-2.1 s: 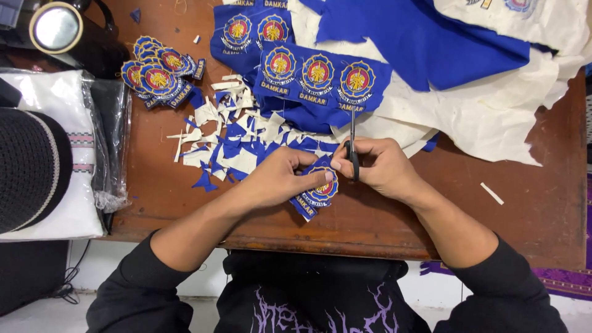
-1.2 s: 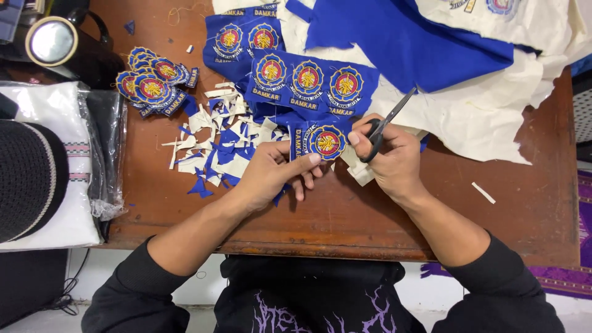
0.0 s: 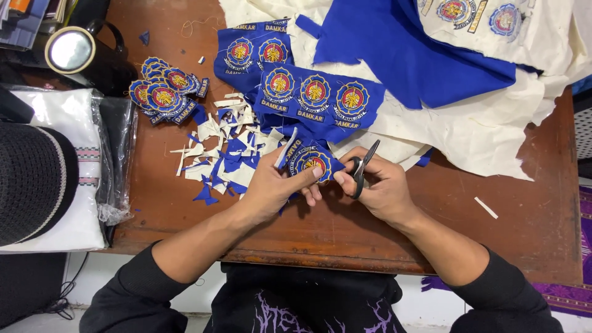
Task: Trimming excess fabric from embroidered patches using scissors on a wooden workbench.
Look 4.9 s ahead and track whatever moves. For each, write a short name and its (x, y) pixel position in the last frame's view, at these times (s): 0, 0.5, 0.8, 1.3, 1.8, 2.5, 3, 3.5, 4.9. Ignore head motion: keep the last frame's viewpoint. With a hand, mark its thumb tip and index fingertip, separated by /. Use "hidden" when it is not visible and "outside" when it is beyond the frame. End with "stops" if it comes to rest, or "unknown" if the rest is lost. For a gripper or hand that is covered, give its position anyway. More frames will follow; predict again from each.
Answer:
black-handled scissors: (361, 167) (361, 171) (364, 168) (355, 180) (359, 174) (362, 167) (338, 175) (332, 195) (334, 198)
single blue embroidered DAMKAR patch: (310, 162) (308, 164) (311, 164) (306, 169) (306, 165) (309, 167) (287, 154) (291, 162) (299, 166)
left hand: (324, 170)/(317, 166) (328, 176)/(320, 187) (326, 177)/(321, 185) (338, 191)/(326, 192) (322, 174)/(316, 187) (325, 180)/(320, 183) (309, 160)/(303, 172) (312, 165)/(306, 177) (317, 176)/(311, 183)
right hand: (337, 174)/(342, 176) (337, 175)/(341, 179) (338, 175)/(342, 177) (333, 178)/(338, 181) (335, 177)/(342, 179) (337, 174)/(341, 177) (329, 196)/(339, 202) (323, 223)/(333, 213) (337, 231)/(330, 221)

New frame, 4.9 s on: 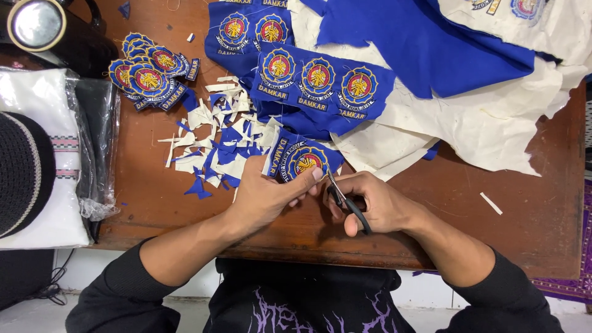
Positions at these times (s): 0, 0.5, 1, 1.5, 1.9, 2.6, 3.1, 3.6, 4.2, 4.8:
left hand: (322, 172)/(315, 179) (321, 171)/(314, 178) (320, 172)/(314, 179) (322, 167)/(315, 178) (323, 169)/(315, 179) (321, 169)/(313, 180) (319, 170)/(311, 180) (301, 160)/(306, 135) (318, 164)/(307, 154) (318, 166)/(311, 144)
right hand: (345, 236)/(334, 220) (342, 235)/(336, 219) (341, 232)/(338, 219) (342, 231)/(335, 217) (340, 231)/(331, 217) (335, 230)/(331, 218) (333, 229)/(330, 218) (333, 226)/(332, 214) (327, 233)/(344, 212) (339, 219)/(341, 217)

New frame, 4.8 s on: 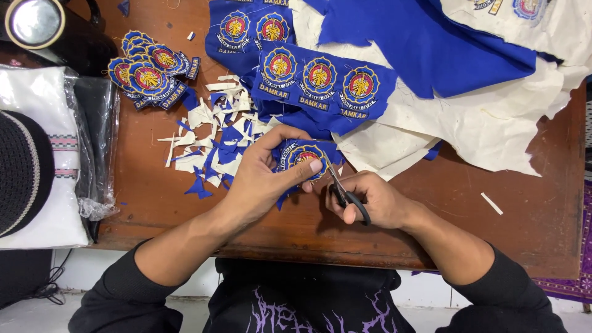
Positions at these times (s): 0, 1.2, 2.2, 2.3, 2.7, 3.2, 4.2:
left hand: (320, 166)/(313, 143) (325, 180)/(313, 156) (325, 176)/(309, 155) stops
right hand: (341, 219)/(343, 217) (349, 233)/(330, 222) (335, 232)/(324, 219) (334, 231)/(325, 219) (334, 230)/(325, 217) (329, 228)/(325, 218) (329, 226)/(327, 218)

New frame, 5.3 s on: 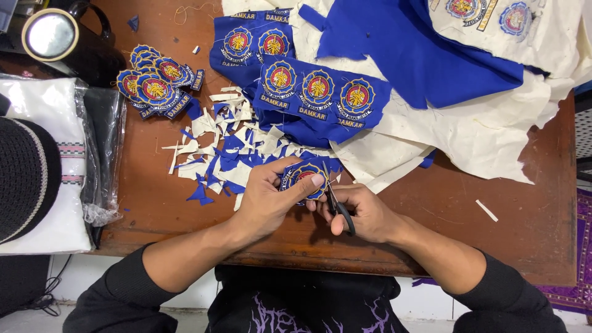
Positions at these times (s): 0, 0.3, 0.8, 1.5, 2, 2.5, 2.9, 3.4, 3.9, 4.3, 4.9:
black-handled scissors: (333, 199) (333, 197) (333, 197) (334, 199) (334, 199) (334, 199) (335, 197) (352, 187) (345, 194) (337, 198) (337, 200)
single blue embroidered DAMKAR patch: (303, 179) (302, 178) (302, 179) (300, 179) (301, 180) (300, 180) (300, 178) (319, 161) (311, 167) (300, 170) (300, 177)
left hand: (321, 178)/(319, 180) (320, 177)/(319, 180) (318, 176)/(316, 181) (316, 176)/(316, 179) (317, 177)/(318, 180) (318, 176)/(318, 181) (317, 176)/(314, 176) (310, 168)/(311, 151) (322, 180)/(321, 188) (319, 170)/(318, 180) (318, 181)/(316, 191)
right hand: (326, 230)/(326, 223) (327, 230)/(329, 223) (329, 228)/(332, 224) (334, 229)/(334, 226) (334, 230)/(333, 225) (334, 231)/(334, 226) (334, 227)/(338, 225) (353, 215)/(343, 214) (344, 223)/(338, 220) (339, 228)/(337, 225) (340, 237)/(336, 229)

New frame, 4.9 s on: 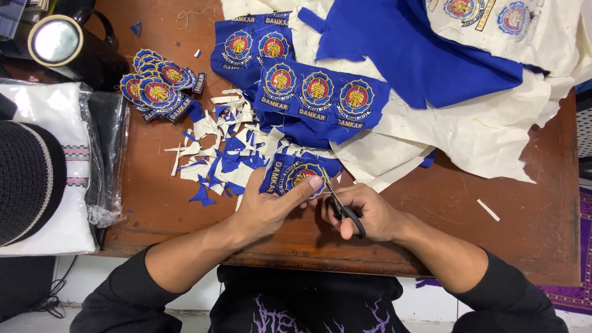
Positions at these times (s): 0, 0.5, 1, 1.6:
left hand: (317, 181)/(315, 191) (319, 182)/(316, 196) (319, 181)/(315, 197) (319, 179)/(308, 204)

